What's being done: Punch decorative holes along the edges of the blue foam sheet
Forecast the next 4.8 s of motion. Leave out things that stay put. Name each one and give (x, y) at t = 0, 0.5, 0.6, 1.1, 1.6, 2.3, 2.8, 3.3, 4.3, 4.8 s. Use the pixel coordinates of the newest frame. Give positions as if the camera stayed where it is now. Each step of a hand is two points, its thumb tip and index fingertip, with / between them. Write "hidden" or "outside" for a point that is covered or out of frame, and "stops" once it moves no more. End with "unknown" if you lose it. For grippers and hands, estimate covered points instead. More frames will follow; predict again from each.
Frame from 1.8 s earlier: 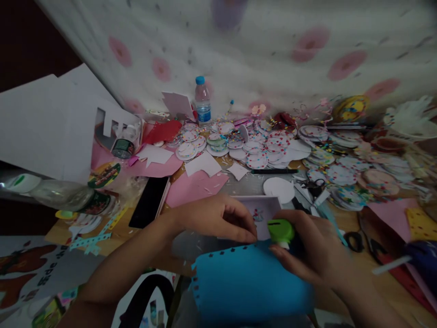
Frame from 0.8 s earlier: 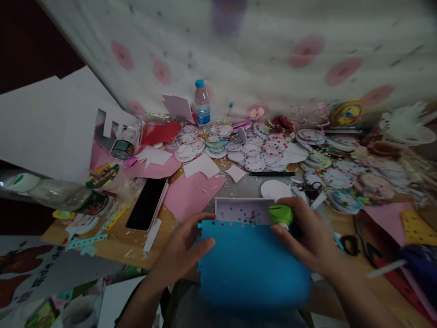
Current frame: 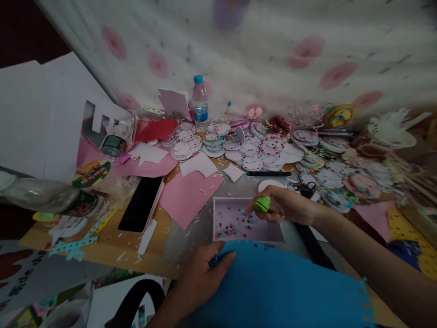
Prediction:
blue foam sheet: (280, 292) (278, 288) (278, 288) (279, 288) (256, 260) (254, 267) (227, 267) (206, 269) (242, 271) (279, 271)
green hole punch: (262, 205) (263, 208) (266, 212) (264, 209) (273, 195) (271, 215) (264, 223) (254, 223) (244, 209) (238, 214)
left hand: (234, 252)/(236, 259) (233, 249)/(236, 258) (233, 249)/(235, 260) (234, 250)/(237, 258) (222, 232)/(225, 241) (218, 242)/(232, 228) (194, 229)/(197, 226) (163, 230)/(162, 219) (251, 214)/(247, 209) (244, 213)/(237, 210)
right hand: (257, 194)/(250, 214) (252, 200)/(255, 213) (250, 207)/(251, 214) (250, 201)/(241, 207) (270, 197)/(260, 192) (271, 230)/(258, 207) (263, 240)/(250, 211) (254, 242)/(241, 214) (250, 236)/(260, 196) (268, 219)/(267, 226)

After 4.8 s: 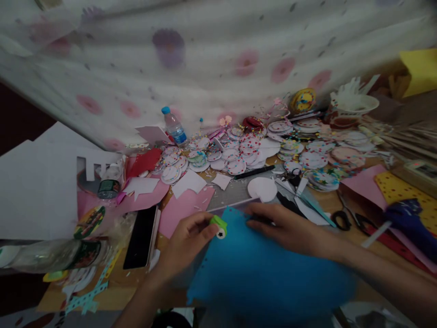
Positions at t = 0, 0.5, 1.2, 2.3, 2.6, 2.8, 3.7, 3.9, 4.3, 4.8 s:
blue foam sheet: (266, 273) (273, 279) (273, 275) (266, 277) (269, 278) (269, 277) (280, 276) (281, 274) (283, 271) (280, 278)
green hole punch: (218, 227) (223, 231) (223, 231) (219, 229) (220, 232) (222, 231) (231, 226) (232, 225) (223, 225) (219, 224)
left hand: (220, 225)/(220, 222) (220, 224)/(225, 233) (229, 232)/(227, 225) (224, 231)/(224, 225) (226, 236)/(223, 224) (227, 235)/(224, 224) (236, 231)/(238, 222) (239, 229)/(239, 221) (230, 235)/(231, 223) (220, 222)/(226, 220)
right hand: (248, 223)/(250, 230) (243, 229)/(253, 239) (244, 230)/(253, 240) (238, 230)/(246, 241) (240, 229)/(248, 240) (241, 229)/(250, 240) (231, 242)/(222, 225) (235, 242)/(224, 222) (257, 226)/(271, 235) (251, 225)/(263, 236)

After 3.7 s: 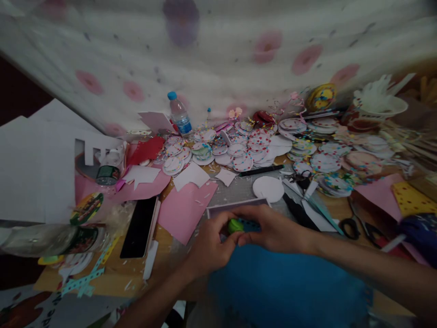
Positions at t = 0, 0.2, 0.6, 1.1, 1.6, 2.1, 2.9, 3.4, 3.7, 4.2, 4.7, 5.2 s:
green hole punch: (236, 226) (236, 225) (227, 224) (224, 224) (218, 232) (218, 224) (225, 224) (225, 223) (226, 224) (229, 228) stops
left hand: (241, 232)/(242, 222) (244, 230)/(244, 221) (234, 235)/(236, 222) (225, 222)/(231, 220) (216, 230)/(227, 225) (222, 227)/(226, 221) (229, 224)/(233, 223) (230, 223)/(233, 222) (228, 221)/(232, 223) (235, 235)/(233, 224) (237, 233)/(236, 229) (242, 239)/(237, 226)
right hand: (235, 243)/(226, 224) (239, 243)/(228, 221) (263, 228)/(277, 239) (259, 227)/(271, 240) (257, 233)/(268, 246) (262, 227)/(274, 241) (256, 223)/(264, 235) (257, 225)/(262, 236) (256, 225)/(267, 237) (253, 224)/(255, 232) (253, 224)/(258, 234) (255, 224)/(261, 235)

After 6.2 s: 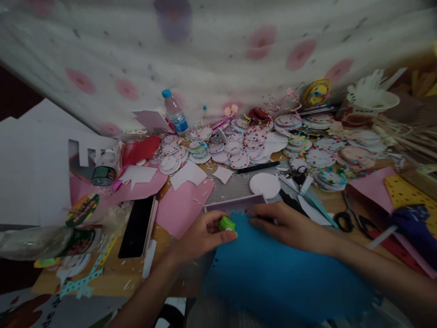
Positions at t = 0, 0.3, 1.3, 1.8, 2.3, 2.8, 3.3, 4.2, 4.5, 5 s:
blue foam sheet: (285, 277) (285, 277) (271, 269) (274, 271) (266, 272) (273, 272) (272, 290) (277, 268) (274, 270) (274, 271)
left hand: (239, 235)/(234, 225) (240, 233)/(235, 225) (239, 232)/(231, 224) (239, 234)/(231, 226) (238, 234)/(232, 221) (236, 243)/(230, 222) (238, 244)/(225, 233) (227, 223)/(228, 215) (224, 218)/(226, 226) (222, 218)/(222, 230)

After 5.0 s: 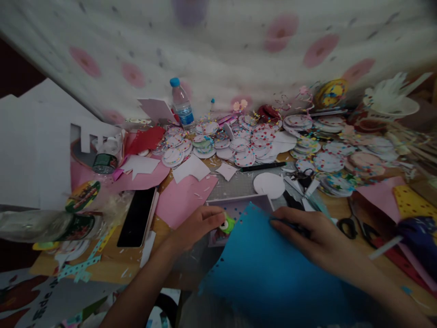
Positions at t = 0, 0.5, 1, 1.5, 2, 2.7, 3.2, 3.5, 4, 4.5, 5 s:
blue foam sheet: (277, 272) (273, 273) (273, 268) (268, 266) (270, 266) (271, 266) (275, 268) (284, 275) (291, 286) (297, 281) (297, 282)
green hole punch: (227, 224) (225, 225) (230, 230) (229, 226) (227, 224) (229, 223) (231, 222) (235, 228) (236, 233) (245, 234) (242, 232)
left hand: (226, 214)/(224, 227) (233, 229)/(227, 233) (235, 228)/(232, 237) (233, 220)/(221, 233) (235, 224)/(227, 234) (239, 229)/(228, 235) (245, 228)/(227, 234) (251, 235)/(233, 238) (249, 241)/(238, 239) (246, 241)/(242, 230) (243, 239)/(240, 228)
right hand: (274, 224)/(269, 226) (271, 221)/(267, 226) (273, 216)/(268, 221) (274, 211)/(271, 217) (274, 209)/(274, 217) (274, 208)/(272, 216) (277, 206)/(274, 212) (272, 218)/(267, 196) (243, 249)/(227, 224) (247, 257)/(232, 227) (244, 251)/(230, 223)

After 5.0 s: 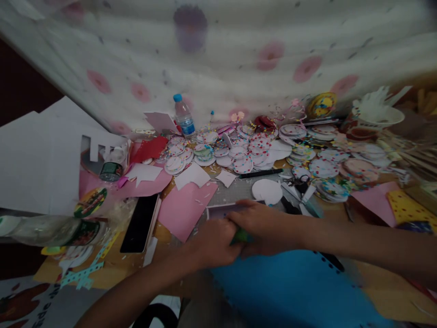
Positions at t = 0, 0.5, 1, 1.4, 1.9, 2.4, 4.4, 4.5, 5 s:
blue foam sheet: (294, 284) (287, 273) (277, 274) (269, 276) (264, 284) (262, 258) (242, 304) (238, 288) (246, 268)
green hole punch: (241, 236) (228, 227) (221, 213) (222, 212) (227, 214) (205, 214) hidden (379, 247) (256, 209)
left hand: (242, 243)/(239, 233) (241, 239)/(232, 235) (216, 201)/(232, 217) (220, 198)/(236, 217) (226, 201)/(239, 218) (204, 204)/(217, 216) (202, 253)/(206, 245) (200, 240)/(204, 232) (216, 229)/(222, 224)
right hand: (243, 254)/(229, 227) (269, 220)/(268, 224) (269, 223)/(269, 229) (258, 228)/(256, 231) (254, 247)/(240, 242) (272, 209)/(276, 217) unknown

